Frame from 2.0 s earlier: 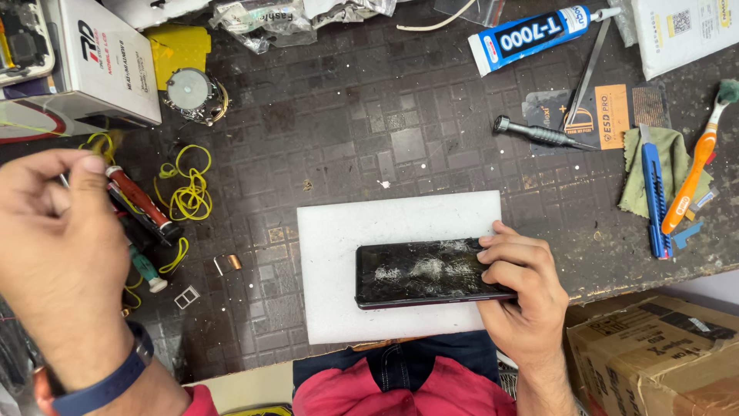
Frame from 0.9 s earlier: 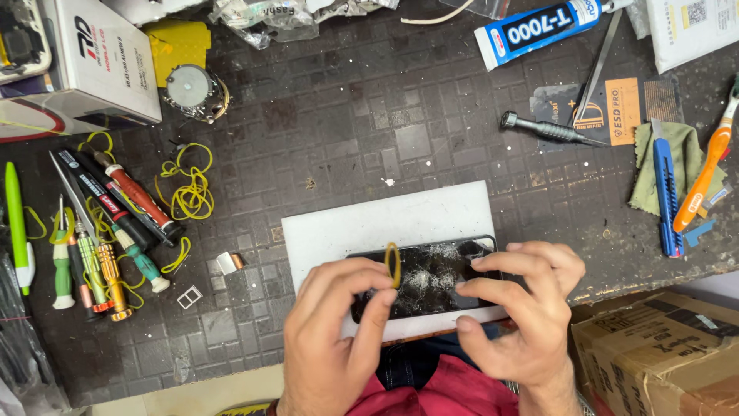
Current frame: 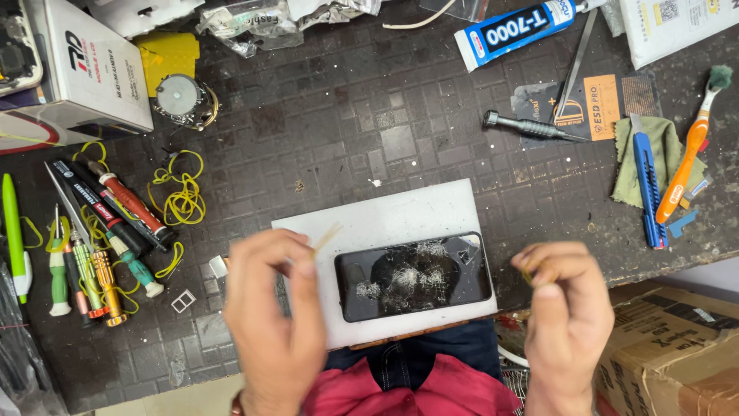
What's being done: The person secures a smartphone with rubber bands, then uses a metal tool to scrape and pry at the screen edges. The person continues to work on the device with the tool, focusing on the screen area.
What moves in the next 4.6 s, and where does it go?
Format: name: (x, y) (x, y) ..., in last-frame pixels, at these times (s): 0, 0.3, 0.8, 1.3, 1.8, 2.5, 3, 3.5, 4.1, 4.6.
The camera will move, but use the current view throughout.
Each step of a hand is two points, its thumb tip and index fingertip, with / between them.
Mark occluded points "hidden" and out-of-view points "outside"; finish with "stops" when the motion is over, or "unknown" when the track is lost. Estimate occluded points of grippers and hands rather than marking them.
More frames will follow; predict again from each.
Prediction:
black smartphone with cracked screen: (412, 277) (412, 277) (415, 271) (413, 273) (422, 272) (356, 258) (407, 288) (408, 287) (423, 305) (426, 297)
yellow rubber band: (528, 276) (547, 236) (534, 246) (519, 247) (550, 269) (531, 240) (533, 257) (525, 255) (490, 231) (486, 244)
yellow rubber band: (326, 239) (304, 154) stops
left hand: (305, 256)/(304, 254) (296, 202)/(235, 161) (455, 319)/(438, 233) (454, 316)/(446, 238) (460, 300)/(435, 251) (320, 217)/(370, 200) (363, 240)/(450, 245) (363, 244)/(453, 248) (384, 279)/(457, 227) (388, 285)/(468, 241)
right hand: (538, 275)/(534, 277) (552, 248)/(548, 254) (542, 260)/(538, 262) (524, 261)/(527, 257) (563, 265)/(539, 272) (538, 251)/(534, 249) (539, 257)/(530, 275) (544, 259)/(527, 268) (511, 234)/(493, 258) (502, 247)/(487, 260)

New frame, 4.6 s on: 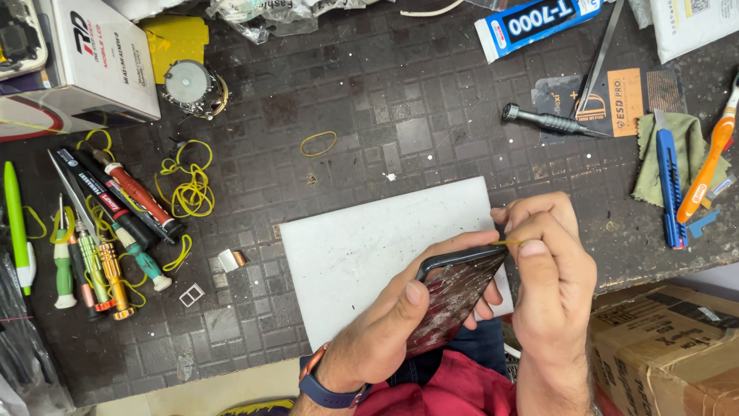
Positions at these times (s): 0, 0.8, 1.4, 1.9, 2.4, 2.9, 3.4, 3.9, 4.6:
black smartphone with cracked screen: (447, 298) (390, 267) (426, 300) (405, 324) (401, 286) (406, 297) (379, 318) (378, 270) (393, 278)
yellow rubber band: (506, 243) (384, 285) (464, 334) (467, 336) (453, 327) (430, 321) (351, 278) (348, 252) (397, 246)
left hand: (409, 286)/(487, 240) (320, 247)/(412, 228) (364, 293)/(380, 200) (397, 318)/(452, 260) (407, 265)/(423, 223) (373, 304)/(411, 215) (362, 309)/(370, 245) (369, 253)/(372, 221) (397, 263)/(403, 219)
right hand: (523, 247)/(506, 258) (351, 378)/(370, 385) (440, 350)/(476, 385) (448, 374)/(474, 362) (463, 402)/(471, 404) (409, 392)/(448, 386) (436, 397)/(484, 397) (447, 372)/(448, 344) (501, 255)/(500, 241)

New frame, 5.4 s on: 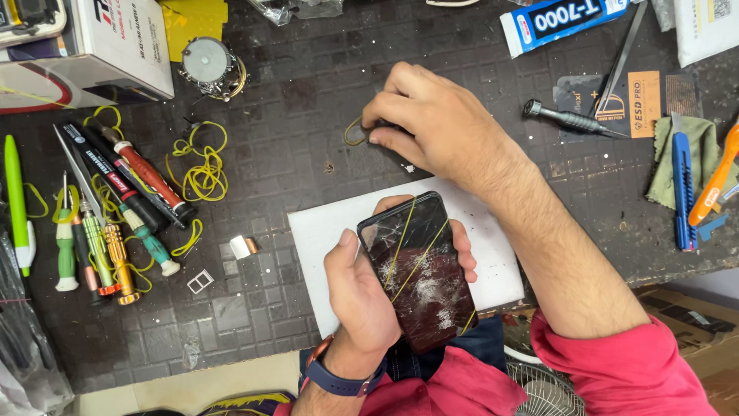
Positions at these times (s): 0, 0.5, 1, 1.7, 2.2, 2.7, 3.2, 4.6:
black smartphone with cracked screen: (418, 273) (425, 270) (437, 263) (459, 240) (453, 245) (399, 266) (427, 287) (442, 309)
yellow rubber band: (411, 248) (414, 242) (403, 247) (422, 228) (418, 231) (376, 242) (418, 260) (436, 295)
yellow rubber band: (359, 131) (405, 109) (456, 50) (581, 258) (557, 275) (480, 347) (495, 231) (421, 259)
left hand: (346, 225)/(425, 205) (402, 246)/(442, 208) (406, 267)/(365, 186) (413, 243)/(379, 193) (397, 239)/(375, 179) (289, 227)/(395, 173) (364, 222)/(442, 184) (378, 244)/(478, 268)
right hand: (374, 144)/(378, 130) (417, 102)/(424, 102) (486, 62)/(482, 77) (502, 255)/(564, 256) (493, 266)/(556, 277) (458, 356)/(496, 345) (523, 224)/(516, 226) (442, 266)/(433, 243)

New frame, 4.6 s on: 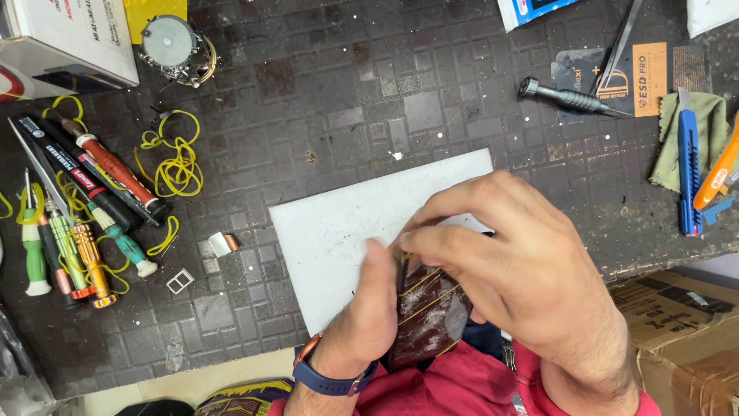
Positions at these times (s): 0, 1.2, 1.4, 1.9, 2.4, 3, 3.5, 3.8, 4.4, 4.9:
black smartphone with cracked screen: (430, 306) (412, 303) (434, 296) (411, 302) (365, 292) (410, 296) (434, 291) (425, 303) (352, 297) (352, 292)
yellow rubber band: (423, 291) (404, 266) (441, 262) (400, 289) (362, 315) (408, 312) (448, 300) (413, 291) (345, 275) (346, 270)
yellow rubber band: (404, 254) (414, 288) (431, 282) (430, 359) (402, 332) (412, 315) (425, 341) (423, 360) (366, 352) (376, 376)
left hand: (359, 239)/(469, 260) (340, 203)/(411, 205) (403, 263)/(422, 177) (438, 304)/(444, 182) (326, 259)/(412, 175) (376, 244)/(448, 192) (507, 324)/(424, 186) (457, 311)/(450, 209) (315, 278)/(396, 185) (322, 270)/(385, 183)
right hand: (428, 261)/(416, 237) (411, 403)/(468, 359) (420, 406)/(470, 372) (428, 393)/(454, 378) outside/(490, 389) (411, 411)/(466, 380) (464, 403)/(465, 400) (449, 402)/(443, 394) (398, 398)/(385, 393) (404, 400)/(398, 415)

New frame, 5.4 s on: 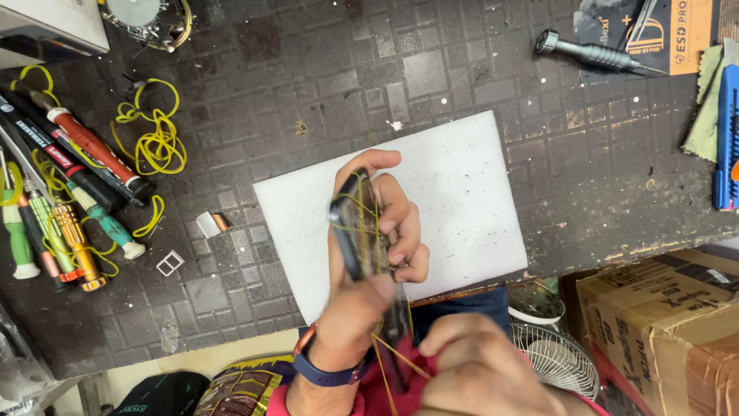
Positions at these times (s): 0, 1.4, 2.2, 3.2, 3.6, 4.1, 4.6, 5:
black smartphone with cracked screen: (372, 275) (319, 286) (318, 287) (363, 250) (363, 248) (358, 247) (452, 227) (469, 264)
yellow rubber band: hidden (299, 261) (295, 260) (354, 245) (359, 242) (358, 235) (461, 248) (489, 278)
yellow rubber band: (395, 362) (343, 356) (326, 355) (411, 304) (410, 302) (408, 299) (468, 245) (477, 279)
left hand: (406, 273)/(393, 155) (252, 264)/(340, 187) (246, 260)/(327, 174) (278, 265)/(350, 149) (260, 239)/(357, 145) (259, 234)/(343, 151) (409, 221)/(406, 164) (448, 286)/(440, 201)
right hand: outside/(427, 408) (402, 369)/(439, 384) (403, 354)/(434, 378) (444, 315)/(465, 291) (454, 289)/(461, 269) (414, 337)/(437, 276) (503, 284)/(517, 245) (517, 290)/(497, 233)

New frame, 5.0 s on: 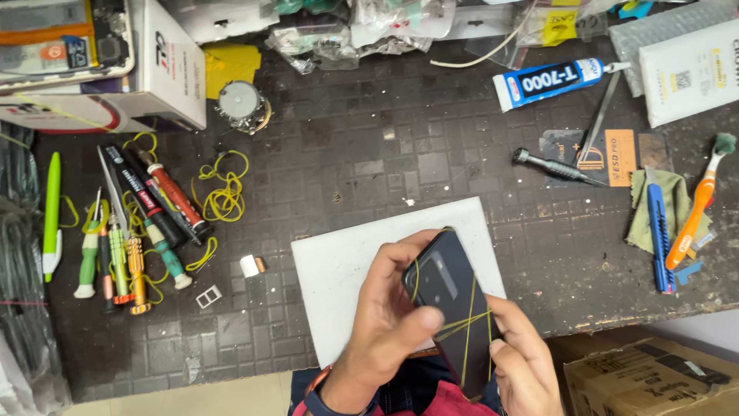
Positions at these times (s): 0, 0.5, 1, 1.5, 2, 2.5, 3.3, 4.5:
black smartphone with cracked screen: (453, 312) (457, 327) (456, 324) (447, 307) (436, 316) (526, 362) (527, 350) (507, 349)
yellow rubber band: (469, 324) (458, 322) (448, 320) (442, 317) (434, 313) hidden hidden hidden
yellow rubber band: (460, 325) (455, 308) (451, 295) (445, 309) (437, 325) hidden hidden hidden
left hand: (438, 310)/(431, 255) (412, 280)/(433, 251) (431, 282)/(426, 280) (371, 278)/(442, 227) (409, 267)/(403, 237) (404, 273)/(426, 236) (363, 292)/(450, 247) (538, 340)/(477, 311)
right hand: (493, 343)/(474, 296) (528, 382)/(447, 319) (481, 355)/(472, 312) (502, 346)/(439, 310) (487, 373)/(430, 337) (534, 372)/(544, 357) (528, 362)/(543, 336) (468, 377)/(492, 375)

